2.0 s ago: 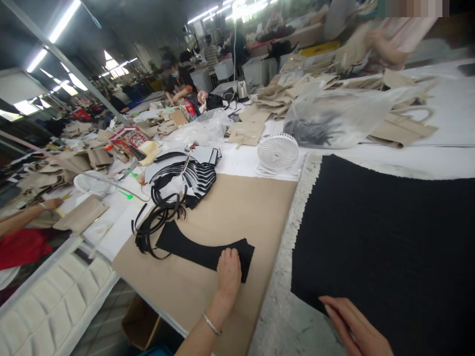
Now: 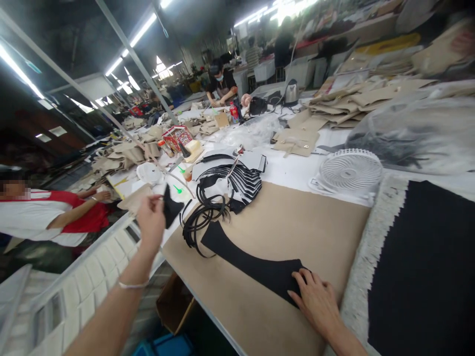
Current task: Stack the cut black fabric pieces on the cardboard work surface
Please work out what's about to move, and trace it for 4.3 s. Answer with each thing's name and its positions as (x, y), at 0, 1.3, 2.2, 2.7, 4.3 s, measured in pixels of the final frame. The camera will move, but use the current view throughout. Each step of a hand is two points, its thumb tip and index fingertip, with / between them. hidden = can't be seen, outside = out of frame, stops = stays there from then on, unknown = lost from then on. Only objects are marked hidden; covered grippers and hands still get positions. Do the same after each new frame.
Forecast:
curved black fabric piece: (171, 208) outside hidden hidden outside
left hand: (176, 209)/(176, 206) outside outside outside outside/(400, 336)

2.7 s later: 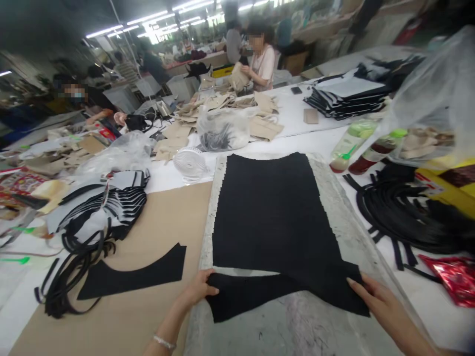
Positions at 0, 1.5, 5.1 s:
curved black fabric piece: (286, 284) (281, 270) (272, 257)
left hand: (221, 291)/(225, 282) (224, 252)/(217, 247) (168, 265)/(172, 265)

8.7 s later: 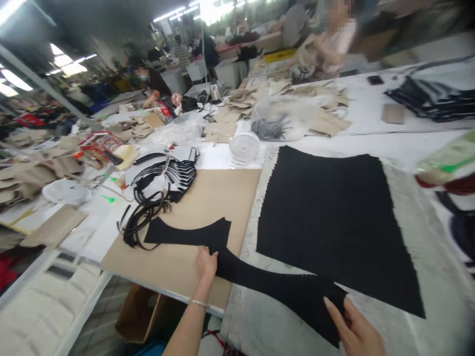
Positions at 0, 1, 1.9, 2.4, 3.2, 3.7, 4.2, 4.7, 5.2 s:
curved black fabric piece: (273, 285) (330, 279) (338, 281) (333, 282) (331, 279) (340, 280) (345, 284) (339, 281) (336, 280)
left hand: (217, 253)/(212, 250) (272, 240)/(265, 239) (273, 236)/(268, 239) (271, 237)/(266, 240) (272, 236)/(264, 235) (279, 236)/(270, 226) (285, 249)/(283, 232) (286, 249)/(285, 232) (291, 252)/(289, 235)
right hand: (329, 304)/(334, 315) (430, 296)/(439, 312) (422, 297)/(428, 305) unknown

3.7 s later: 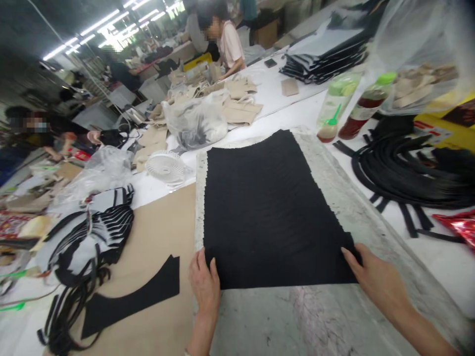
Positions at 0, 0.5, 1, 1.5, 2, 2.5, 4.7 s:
curved black fabric piece: (281, 274) (286, 274) (281, 274) (278, 275) (278, 273) (270, 260) (270, 260)
left hand: (213, 258)/(205, 249) (228, 266)/(219, 249) (229, 264)/(219, 248) (232, 267)/(224, 249) (235, 267)/(223, 249) (232, 266)/(222, 248) (153, 279)/(160, 280)
right hand: (343, 250)/(349, 253) (341, 250)/(347, 254) (342, 248)/(349, 256) (346, 248)/(350, 254) (347, 248)/(350, 254) (346, 247)/(358, 236) (217, 286)/(211, 273)

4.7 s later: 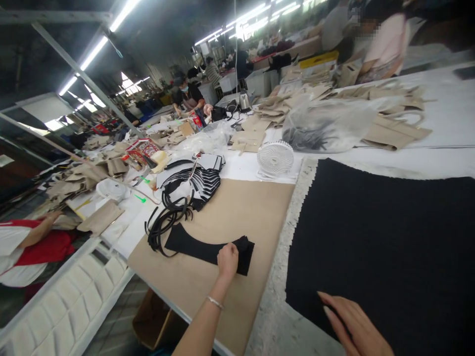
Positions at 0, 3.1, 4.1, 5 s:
curved black fabric piece: (208, 252) outside outside outside
right hand: (330, 320)/(318, 297) outside/(327, 341) outside outside

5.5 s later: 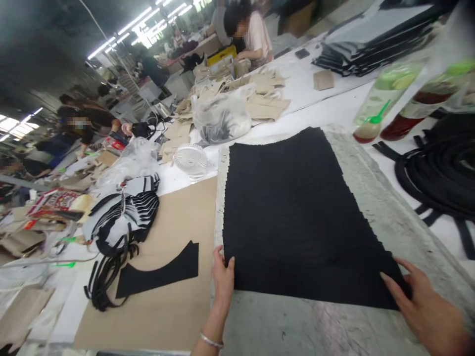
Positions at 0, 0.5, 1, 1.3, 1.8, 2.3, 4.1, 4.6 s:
curved black fabric piece: (306, 286) (305, 282) (304, 283) (297, 282) (302, 283) (304, 284) (297, 278) (297, 278)
left hand: (233, 256)/(225, 247) (230, 255)/(224, 245) (234, 256)/(226, 246) (255, 269)/(249, 255) (255, 270)/(254, 258) (252, 272)/(254, 257) (198, 253)/(200, 244) (229, 267)/(232, 251)
right hand: (386, 274)/(393, 261) (383, 276)/(392, 262) (387, 277)/(393, 262) (394, 279)/(393, 261) (392, 276)/(384, 262) (387, 278)/(388, 264) (280, 289)/(274, 275) (259, 281)/(252, 268)

